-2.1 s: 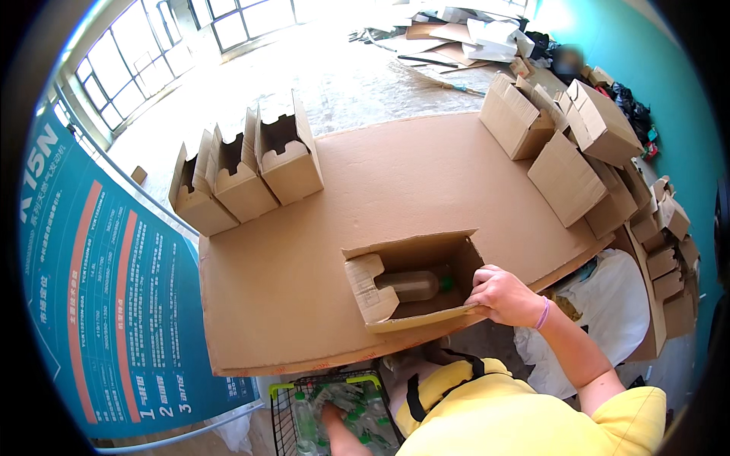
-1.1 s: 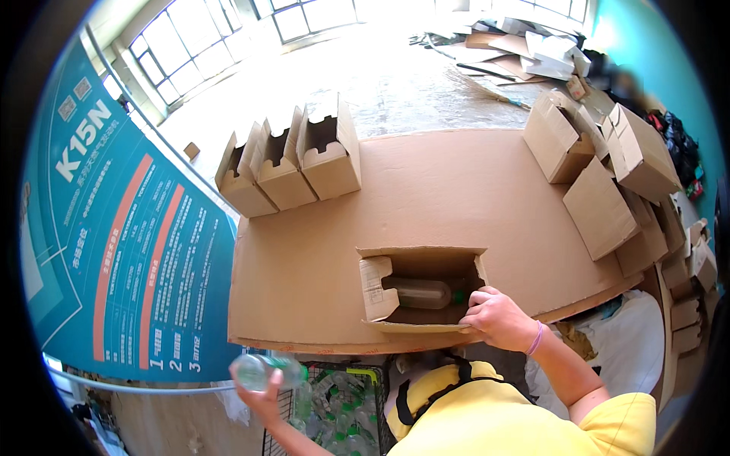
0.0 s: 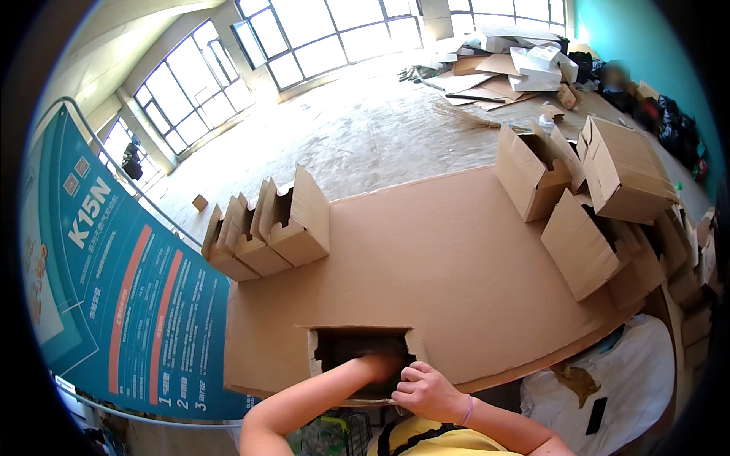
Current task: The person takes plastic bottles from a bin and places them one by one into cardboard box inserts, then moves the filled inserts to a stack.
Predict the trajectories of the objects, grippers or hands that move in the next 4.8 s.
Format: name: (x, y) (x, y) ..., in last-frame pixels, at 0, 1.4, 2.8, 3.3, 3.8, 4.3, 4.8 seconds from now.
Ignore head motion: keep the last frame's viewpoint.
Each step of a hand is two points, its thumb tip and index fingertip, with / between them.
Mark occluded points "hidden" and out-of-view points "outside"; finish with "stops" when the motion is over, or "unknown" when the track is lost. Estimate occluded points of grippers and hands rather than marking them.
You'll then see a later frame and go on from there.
cardboard box: (363, 360) (364, 359) (341, 255) (343, 210) stops
cardboard box: (584, 245) (584, 245) (584, 245) (584, 245) (584, 245) (584, 245) (519, 271)
left hand: (398, 373)/(400, 371) (355, 360)/(345, 336) (373, 277)/(364, 257) (358, 221)/(352, 203) (388, 262)/(383, 239) (327, 358)/(318, 343) (280, 425)/(280, 421)
right hand: (403, 402)/(407, 401) (422, 359)/(435, 337) (429, 363)/(428, 341) (441, 366)/(438, 348) (433, 364)/(430, 346) (589, 266)/(602, 238) (514, 309)/(521, 304)

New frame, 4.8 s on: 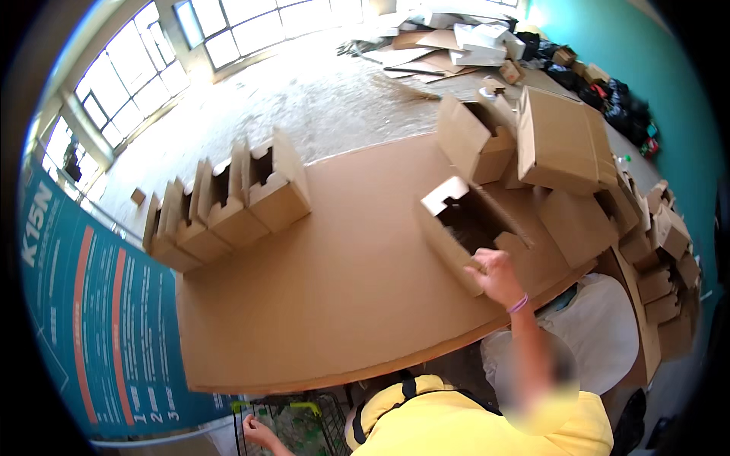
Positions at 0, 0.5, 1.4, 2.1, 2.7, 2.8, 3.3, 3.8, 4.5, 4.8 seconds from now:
cardboard box: (470, 233) (348, 312) (345, 349) (336, 348) (334, 337) (334, 333) (339, 340) (339, 334) (336, 329) (345, 323)
green-label plastic bottle: hidden hidden hidden (189, 389) hidden hidden hidden hidden (338, 327) (338, 327)
left hand: (253, 420)/(252, 415) (335, 452)/(318, 454) outside (173, 432)/(150, 416) (353, 337)/(359, 330) (366, 337)/(369, 331) (362, 349)/(362, 338) (353, 330)/(353, 328) (289, 421)/(286, 420) (349, 440)/(330, 437)
right hand: (468, 270)/(475, 265) (387, 358)/(386, 356) (396, 377)/(374, 355) (388, 379)/(391, 361) (380, 374)/(388, 364) (381, 368)/(390, 359) (381, 375)/(391, 370) (389, 371)/(397, 365) (389, 363)/(398, 356) (400, 357)/(410, 347)

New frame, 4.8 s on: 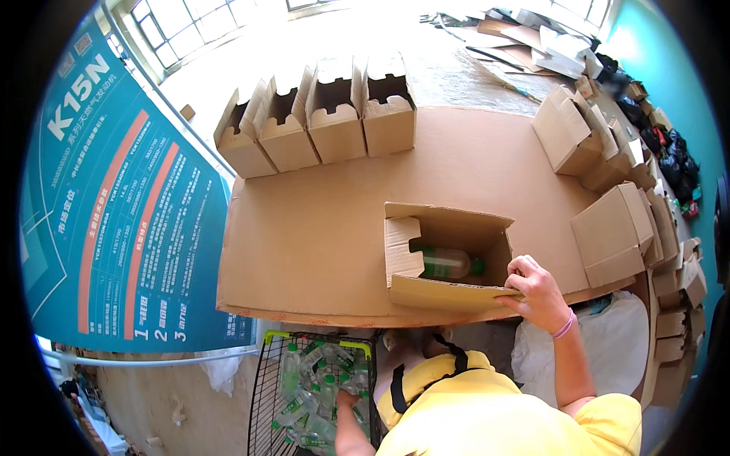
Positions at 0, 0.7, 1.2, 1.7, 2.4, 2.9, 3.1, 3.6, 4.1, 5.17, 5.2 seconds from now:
cardboard box: (448, 258) (445, 260) (448, 257) (457, 256) (466, 261) (464, 262) (464, 260) (448, 265) (454, 260) (447, 108) (442, 105)
clear plastic bottle with green cap: hidden hidden (294, 374) (352, 261) (423, 280) (448, 286) (455, 287) hidden hidden hidden hidden
left hand: (362, 398)/(341, 391) (353, 383)/(343, 376) (308, 393)/(294, 393) (296, 283)/(260, 276) (458, 299)/(453, 293) (467, 261)/(468, 244) (429, 273)/(423, 241) (418, 208)/(408, 192) (443, 332)/(445, 277) (466, 135)/(449, 114) (465, 131)/(447, 111)
right hand: (499, 302)/(513, 292) (495, 306)/(507, 296) (488, 307)/(501, 300) (492, 306)/(504, 302) (488, 309)/(501, 306) (489, 307)/(494, 292) (486, 306)/(496, 271) (482, 281)/(505, 249) (509, 221)/(493, 211) (476, 294)/(479, 271) (476, 294)/(478, 271)

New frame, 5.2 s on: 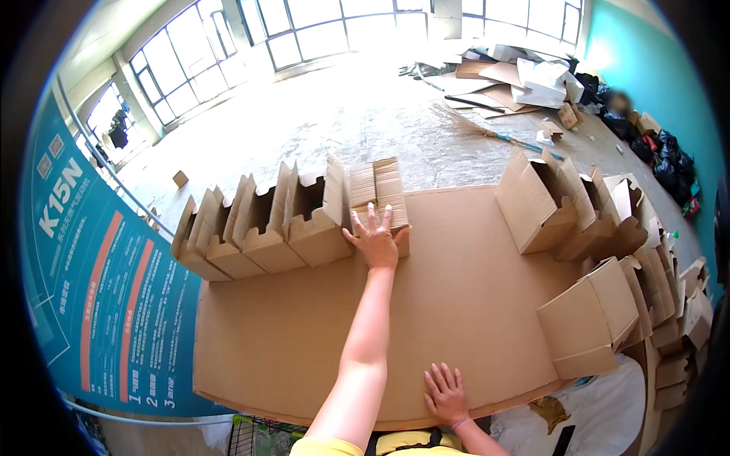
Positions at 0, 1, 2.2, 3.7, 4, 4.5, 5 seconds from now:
cardboard box: (587, 317) (587, 317) (362, 402) (370, 395) (372, 398) (383, 401) (369, 403)
green-label plastic bottle: hidden hidden hidden outside outside (350, 371) (384, 373)
left hand: (410, 230)/(389, 209) (283, 353)/(275, 337) outside outside outside/(198, 439) (370, 411)/(349, 372) (363, 395)/(368, 369)
right hand: (427, 394)/(429, 373) (631, 341)/(641, 336) (386, 434)/(372, 427) (411, 427)/(410, 424) (410, 428)/(412, 427) (408, 428)/(408, 428) (406, 432)/(408, 430)

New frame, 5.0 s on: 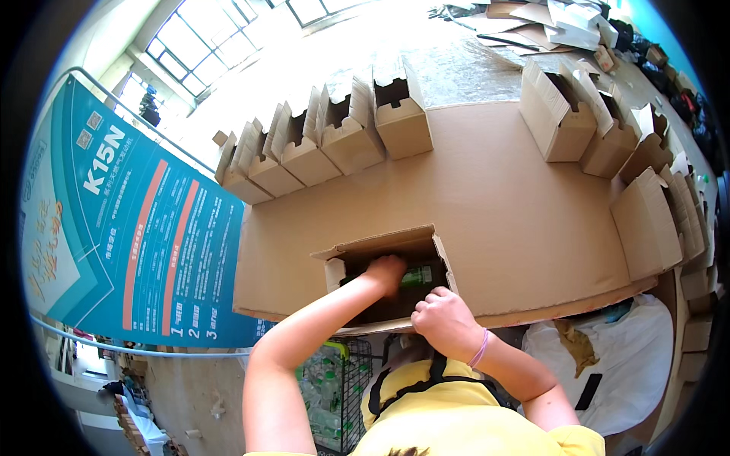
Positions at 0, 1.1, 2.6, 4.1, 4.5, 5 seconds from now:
cardboard box: (386, 279) (395, 265) (392, 263) (393, 265) (399, 264) (406, 270)
green-label plastic bottle: (413, 276) (403, 263) (403, 263) (403, 263) (403, 263) hidden
clear plastic bottle with green cap: hidden hidden (237, 335) (396, 287) hidden hidden
left hand: (391, 296)/(396, 271) (310, 352)/(310, 353) (217, 352)/(223, 326) (349, 303)/(344, 283) (344, 224)/(334, 197) (381, 327)/(392, 275)
right hand: (424, 325)/(426, 324) (447, 314)/(439, 304) (431, 309)/(427, 300) (448, 309)/(456, 277) (449, 275)/(469, 245) (477, 257)/(475, 244)

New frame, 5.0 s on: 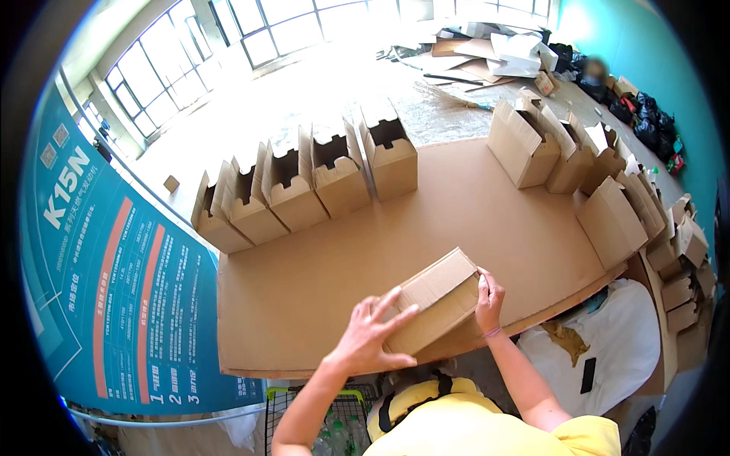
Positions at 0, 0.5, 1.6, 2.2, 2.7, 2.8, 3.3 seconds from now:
cardboard box: (428, 302) (451, 260) (435, 140) stops
cardboard box: (522, 145) (522, 145) (522, 145) (522, 145) (507, 155) (499, 181) (429, 296)
left hand: (412, 362)/(415, 310) (463, 315)/(456, 276) (434, 153)/(427, 136) (365, 329)/(355, 309) (315, 440)/(308, 439) (320, 453)/(319, 453) (352, 424)/(351, 423)
right hand: (481, 279)/(476, 268) (488, 231)/(473, 228) (478, 298)/(481, 275) (533, 160)/(547, 143) (509, 180)/(518, 179) (510, 207)/(520, 205) (488, 331)/(478, 324)

